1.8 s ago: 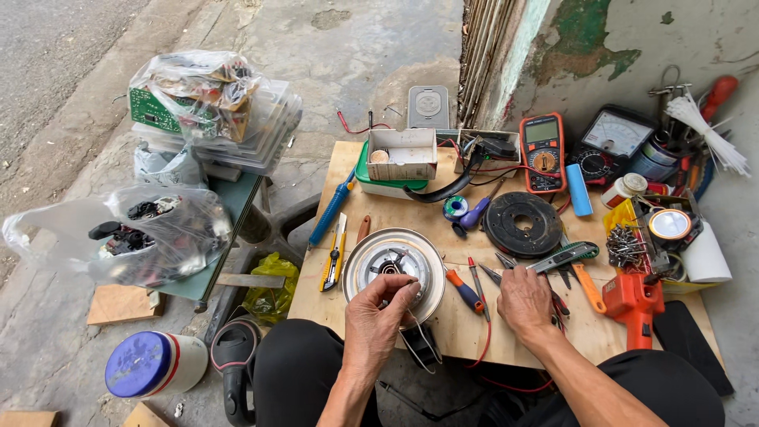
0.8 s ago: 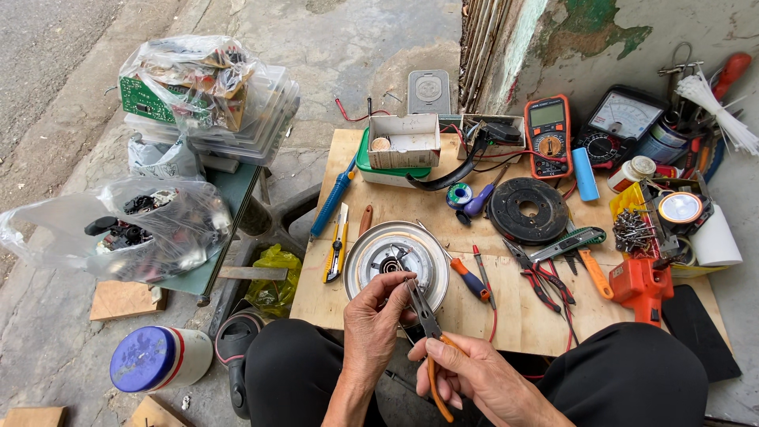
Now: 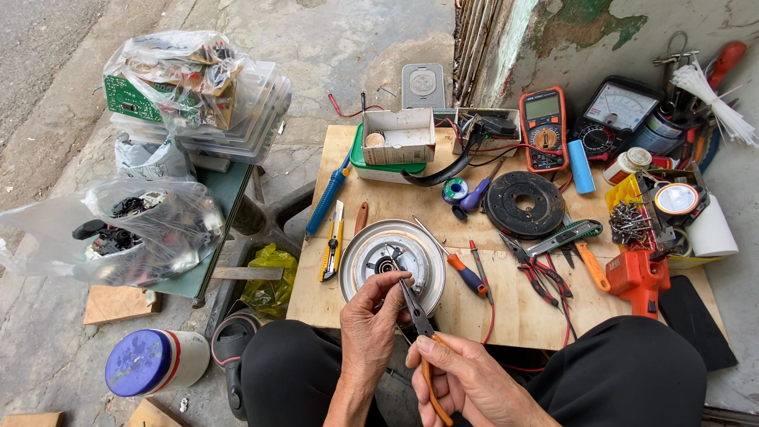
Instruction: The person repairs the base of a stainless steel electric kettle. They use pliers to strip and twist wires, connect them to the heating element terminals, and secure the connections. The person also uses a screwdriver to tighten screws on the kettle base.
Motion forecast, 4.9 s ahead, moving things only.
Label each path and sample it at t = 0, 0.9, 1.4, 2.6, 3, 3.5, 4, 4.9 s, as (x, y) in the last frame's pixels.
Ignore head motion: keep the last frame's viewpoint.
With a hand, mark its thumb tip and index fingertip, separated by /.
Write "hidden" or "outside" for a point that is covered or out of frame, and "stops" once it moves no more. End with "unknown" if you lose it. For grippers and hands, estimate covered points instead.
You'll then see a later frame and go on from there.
right hand: (419, 342)/(412, 365) (419, 339)/(416, 365) (420, 338)/(421, 368) (421, 339)/(406, 366) (414, 338)/(401, 364) (409, 337)/(397, 365) (409, 337)/(405, 373) (408, 339)/(403, 371)

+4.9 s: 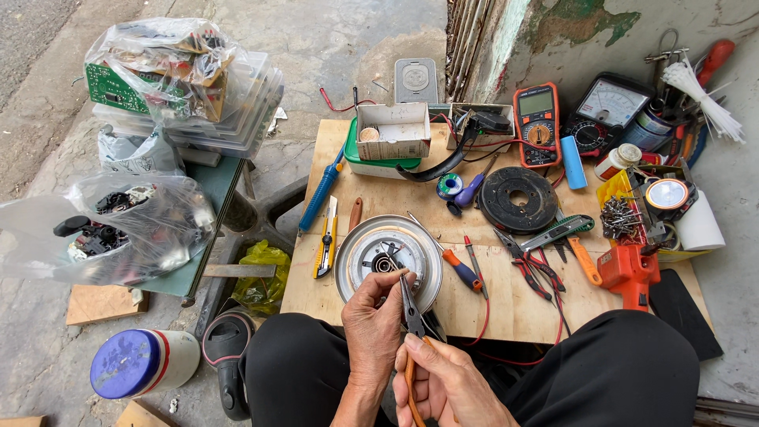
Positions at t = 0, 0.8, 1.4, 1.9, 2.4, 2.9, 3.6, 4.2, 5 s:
orange-handled needle-nose pliers: (415, 327) (414, 328) (414, 328) (415, 328) (415, 328) (414, 328) (417, 327) (421, 325) (518, 253)
white wire with metal terminal: (401, 276) (402, 276) (402, 276) (402, 276) (401, 276) (400, 275) (402, 275) (403, 273) (415, 311)
left hand: (410, 278)/(410, 276) (412, 278)/(410, 275) (412, 277)/(409, 276) (412, 278)/(409, 277) (412, 278)/(409, 277) (411, 277)/(408, 277) (410, 277)/(411, 273) (405, 278)/(410, 268) (408, 285)/(403, 260)
right hand: (409, 336)/(404, 369) (409, 340)/(397, 365) (409, 339)/(396, 365) (409, 335)/(405, 373) (407, 337)/(403, 372) (406, 339)/(400, 369) (411, 337)/(399, 367) (415, 335)/(403, 362) (519, 270)/(533, 252)

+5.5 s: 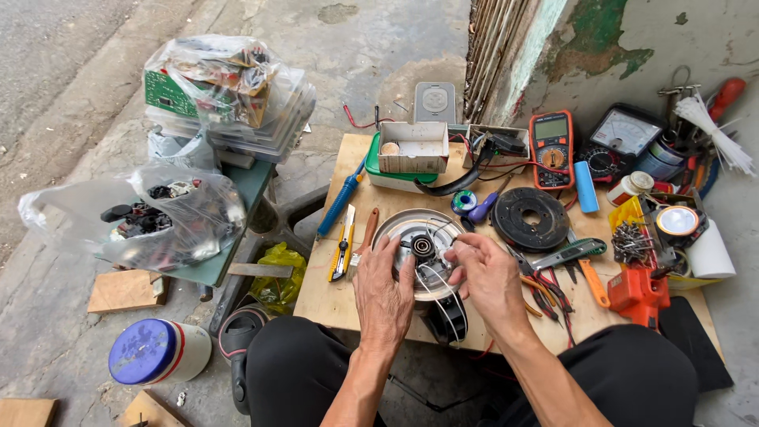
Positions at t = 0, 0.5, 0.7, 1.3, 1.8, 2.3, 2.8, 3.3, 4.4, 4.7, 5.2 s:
stainless steel electric kettle: (420, 254) (422, 257) (421, 259) (418, 261) (413, 262) (413, 263) (413, 263) (401, 281) (398, 286) stops
white wire with metal terminal: (445, 282) (443, 274) (439, 268) (436, 270) (432, 275) (432, 275) (434, 272) (423, 289) stops
left hand: (412, 260)/(399, 239) (436, 233)/(425, 226) (426, 237)/(422, 235) (423, 246)/(417, 235) (417, 248)/(413, 238) (429, 251)/(413, 236) (429, 254)/(412, 238) (398, 268)/(394, 255) (393, 273)/(386, 261) stops
right hand: (458, 245)/(456, 239) (445, 246)/(448, 238) (446, 249)/(446, 240) (440, 258)/(440, 247) (446, 263)/(438, 266) (442, 264)/(434, 251) (439, 262)/(440, 245) (427, 274)/(423, 271) (426, 283)/(424, 281) (428, 285)/(422, 286) (422, 282)/(417, 283)

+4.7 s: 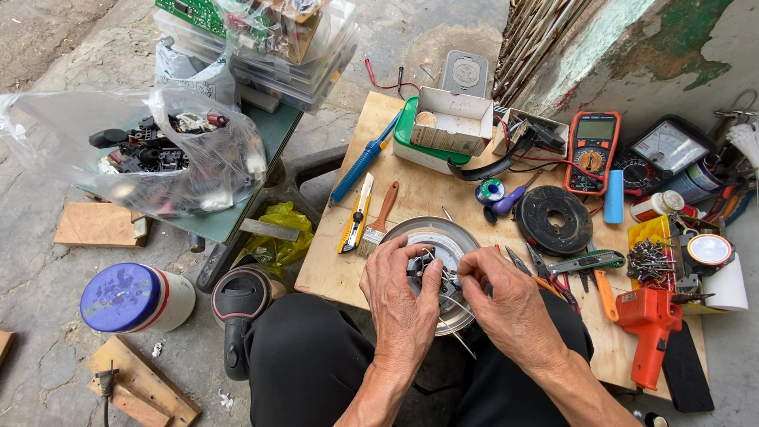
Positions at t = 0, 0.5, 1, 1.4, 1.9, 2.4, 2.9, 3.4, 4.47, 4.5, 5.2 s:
white wire with metal terminal: (452, 285) (451, 285) (451, 286) (458, 301) (458, 301) (457, 295) (459, 292) (455, 293) (458, 289) stops
right hand: (468, 280)/(464, 280) (463, 276)/(458, 276) (461, 274)/(457, 274) (500, 270)/(499, 260) (459, 273)/(460, 273) (457, 263)/(464, 270) (457, 261)/(463, 272) (456, 264)/(467, 274) (463, 260)/(466, 278) (464, 259)/(464, 280) (461, 264)/(461, 275)

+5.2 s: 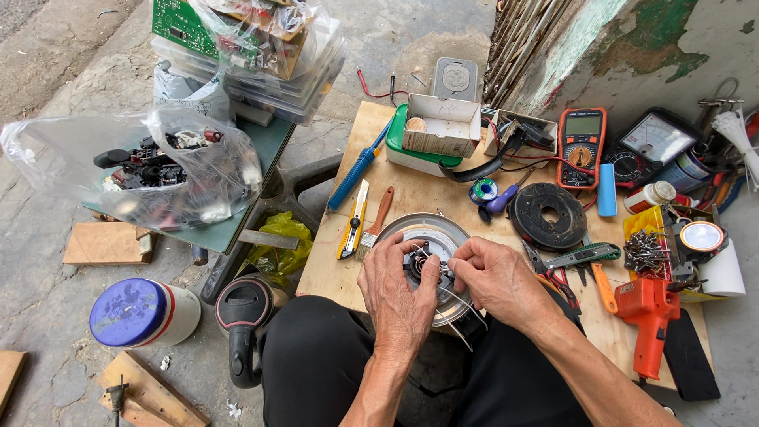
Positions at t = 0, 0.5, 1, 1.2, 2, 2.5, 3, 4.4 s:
orange-handled needle-nose pliers: (544, 281) (544, 281) (544, 281) (544, 281) (544, 281) (544, 281) (544, 281) (497, 313)
stainless steel electric kettle: (425, 268) (426, 268) (425, 268) (425, 268) (427, 264) (439, 254) (438, 254) (445, 246)
white wire with metal terminal: (449, 285) (449, 285) (449, 288) (452, 290) (460, 271) (455, 258) hidden (475, 268)
left hand: (434, 260)/(421, 243) (435, 261)/(421, 243) (433, 262)/(422, 243) (439, 258)/(423, 249) (441, 256)/(424, 245) (443, 255)/(417, 223) (484, 258)/(470, 245) (478, 256)/(482, 250)
right hand: (451, 264)/(452, 273) (450, 263)/(452, 274) (447, 262)/(453, 277) (444, 256)/(453, 277) (467, 266)/(486, 285) (472, 246)/(466, 260) (559, 257)/(542, 248) (498, 327)/(473, 325)

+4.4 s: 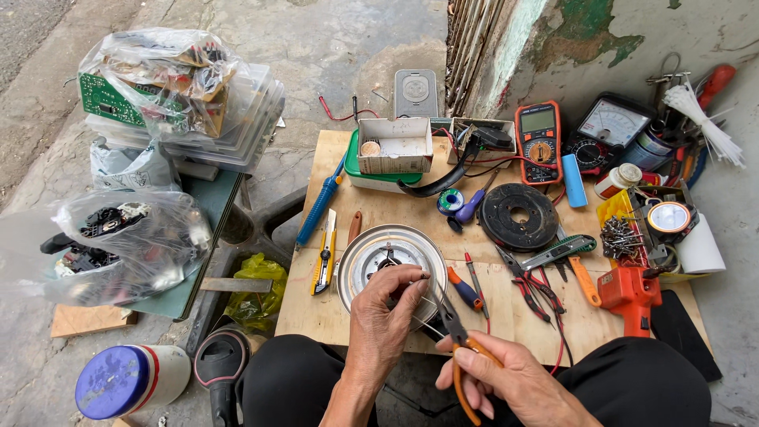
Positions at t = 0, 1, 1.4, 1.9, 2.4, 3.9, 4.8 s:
orange-handled needle-nose pliers: (459, 336) (446, 334) (445, 333) (445, 333) (445, 333) (432, 333) (434, 332)
white wire with metal terminal: (427, 294) (420, 292) (419, 293) (419, 293) (419, 293) (416, 281) (418, 280)
right hand: (458, 352)/(437, 350) (438, 349)/(433, 367) (439, 349)/(435, 369) (440, 349)/(437, 371) (441, 348)/(437, 373) (428, 347)/(413, 363) (429, 345)/(422, 368)

